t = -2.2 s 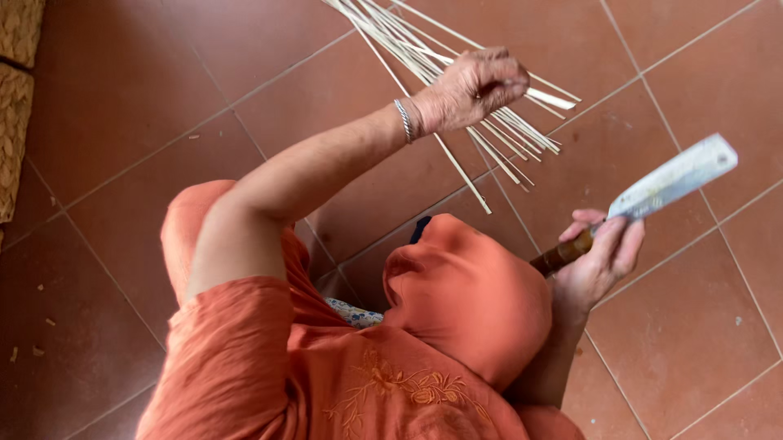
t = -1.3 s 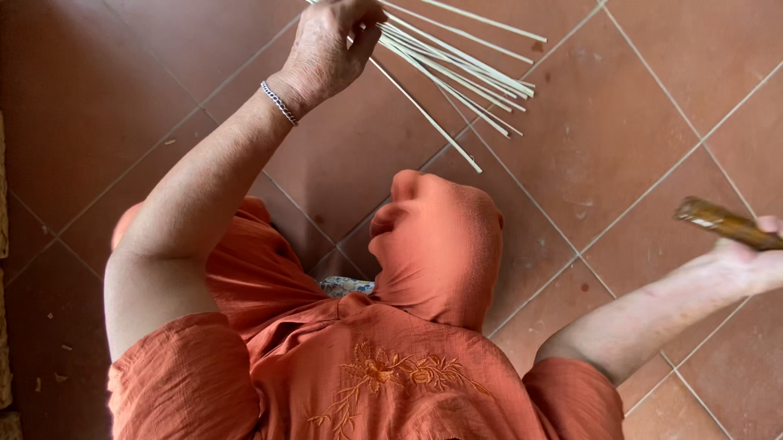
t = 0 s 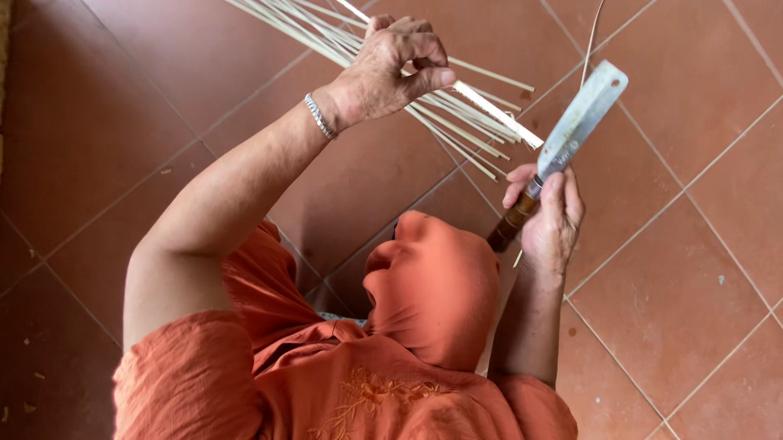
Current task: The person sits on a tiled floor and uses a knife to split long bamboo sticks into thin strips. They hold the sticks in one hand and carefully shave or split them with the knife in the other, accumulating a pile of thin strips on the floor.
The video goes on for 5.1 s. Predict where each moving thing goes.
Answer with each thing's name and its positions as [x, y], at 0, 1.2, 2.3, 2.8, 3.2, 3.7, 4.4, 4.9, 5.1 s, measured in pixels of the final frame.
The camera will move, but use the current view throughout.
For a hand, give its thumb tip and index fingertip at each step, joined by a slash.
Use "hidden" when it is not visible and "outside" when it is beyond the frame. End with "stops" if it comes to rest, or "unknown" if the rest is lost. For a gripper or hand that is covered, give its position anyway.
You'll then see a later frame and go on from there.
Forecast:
cleaver knife with wooden handle: [557, 153] [570, 150] [526, 136] [515, 156] [517, 161] [518, 164] [519, 165] [535, 175] [530, 173]
long flat bamboo strip: [422, 67] [352, 42] [352, 60] [363, 63] [367, 69] [368, 76] [369, 90] [379, 87] [380, 89]
left hand: [450, 82]/[437, 76] [440, 76]/[438, 68] [473, 109]/[470, 104] [480, 123]/[475, 118] [484, 129]/[477, 125] [484, 132]/[480, 131] [492, 153]/[491, 150] [476, 155]/[471, 149] [477, 159]/[472, 154]
right hand: [563, 172]/[548, 148] [529, 150]/[557, 138] [535, 162]/[509, 112] [538, 171]/[495, 122] [540, 183]/[498, 128] [535, 188]/[493, 138] [537, 186]/[496, 156] [553, 199]/[492, 159] [545, 198]/[485, 165]

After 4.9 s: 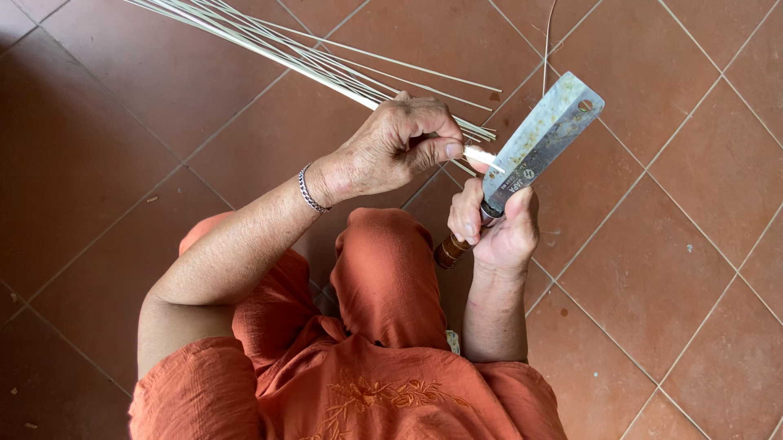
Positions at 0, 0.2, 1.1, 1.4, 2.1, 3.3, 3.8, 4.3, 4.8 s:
cleaver knife with wooden handle: [516, 171] [512, 170] [521, 173] [519, 178] [509, 184] [512, 190] [512, 200] stops
left hand: [460, 156]/[454, 151] [461, 161]/[455, 156] [461, 144]/[463, 135] [461, 148]/[460, 141] [464, 158]/[465, 150] [463, 172]/[465, 159] [466, 177]/[466, 167] stops
right hand: [535, 192]/[475, 159] [528, 192]/[469, 165] [549, 190]/[495, 138] [543, 193]/[491, 146] [529, 198]/[480, 152] [535, 213]/[493, 159] [534, 220]/[490, 167] [533, 224]/[491, 169] [525, 225]/[490, 167]

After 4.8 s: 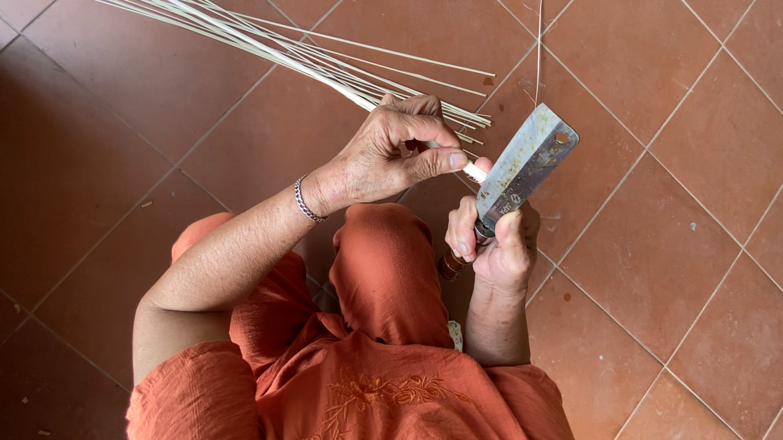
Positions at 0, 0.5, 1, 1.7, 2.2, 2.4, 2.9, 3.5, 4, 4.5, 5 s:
cleaver knife with wooden handle: [507, 192] [505, 189] [503, 188] [503, 183] [509, 176] [512, 183] [498, 180] [520, 180] [487, 175] [491, 180] [513, 184]
long flat bamboo strip: [361, 103] [360, 112] [360, 112] [360, 95] [363, 104] [358, 107] [361, 122] [378, 114] [370, 124] [407, 146] [430, 145]
left hand: [462, 168]/[461, 159] [471, 174]/[474, 166] [469, 178]/[471, 170] [470, 182]/[475, 164] [460, 170]/[469, 154] [454, 167]/[460, 157] [462, 174]/[472, 164] [438, 154]/[444, 150] [460, 173]/[464, 164] [432, 173]/[439, 168] [413, 150]/[419, 143]
right hand: [521, 218]/[485, 159] [524, 211]/[480, 157] [522, 208]/[477, 159] [520, 206]/[479, 158] [530, 195]/[486, 154] [532, 202]/[471, 150] [518, 203]/[469, 161] [537, 205]/[475, 148] [508, 200]/[458, 186] [516, 208]/[457, 162] [530, 207]/[483, 174]

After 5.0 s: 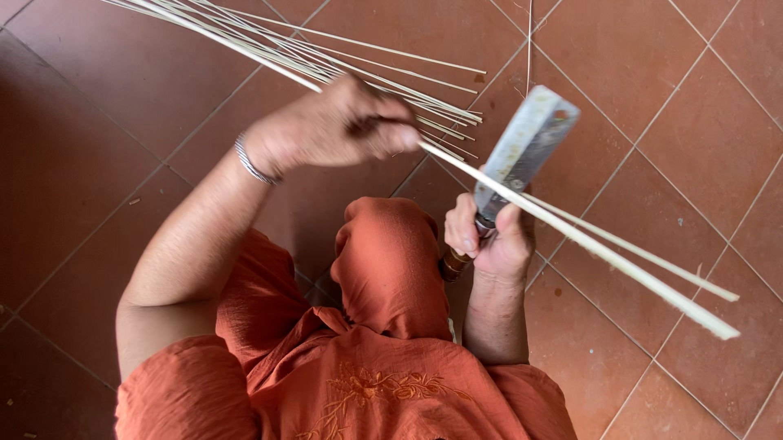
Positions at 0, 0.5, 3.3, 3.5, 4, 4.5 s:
cleaver knife with wooden handle: [505, 181] [498, 177] [502, 156] [506, 131] [533, 132] [652, 124]
long flat bamboo strip: [422, 144] [440, 158] [591, 149] [564, 116] [579, 93] [474, 41]
left hand: [406, 149]/[411, 142] [429, 158]/[432, 153] outside outside [599, 77]/[604, 37] outside
right hand: [523, 204]/[476, 172] [521, 204]/[460, 156] [552, 109]/[504, 132] [532, 99]/[503, 119] [573, 94]/[524, 117] [706, 98]/[639, 79]

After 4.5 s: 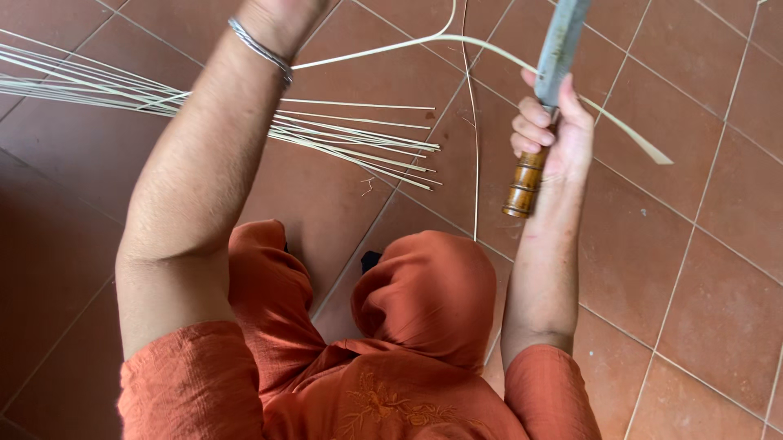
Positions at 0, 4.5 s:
cleaver knife with wooden handle: [547, 104] [356, 176]
long flat bamboo strip: [391, 48] [365, 135]
left hand: outside/[461, 2] [366, 137]/[347, 120]
right hand: [574, 76]/[525, 74] [354, 154]/[345, 163]

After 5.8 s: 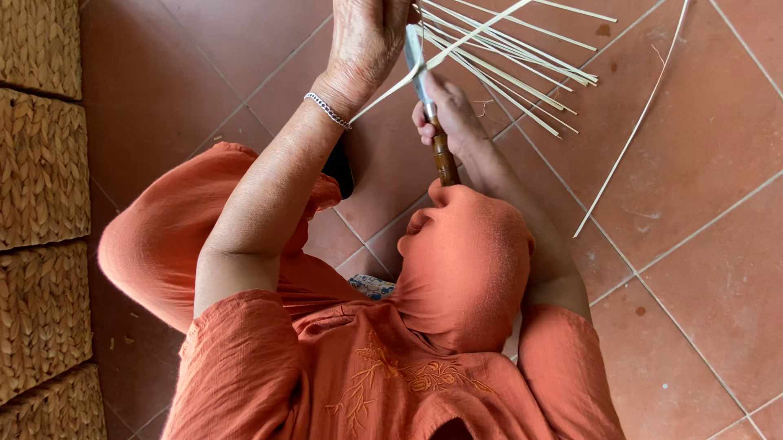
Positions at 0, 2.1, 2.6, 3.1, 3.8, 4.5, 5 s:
cleaver knife with wooden handle: [427, 100] [417, 117] [424, 131] [459, 151] [512, 137] [672, 99] [753, 153]
long flat bamboo strip: [434, 61] hidden hidden [329, 69] [362, 50] [540, 89] [584, 117]
thin peeled bamboo strip: hidden hidden hidden [323, 80] [396, 86] [432, 127] [432, 127]
right hand: [431, 72]/[418, 79] [415, 96]/[410, 118] [418, 111]/[406, 122] [477, 169]/[455, 174] [525, 130]/[501, 119] [698, 58]/outside outside

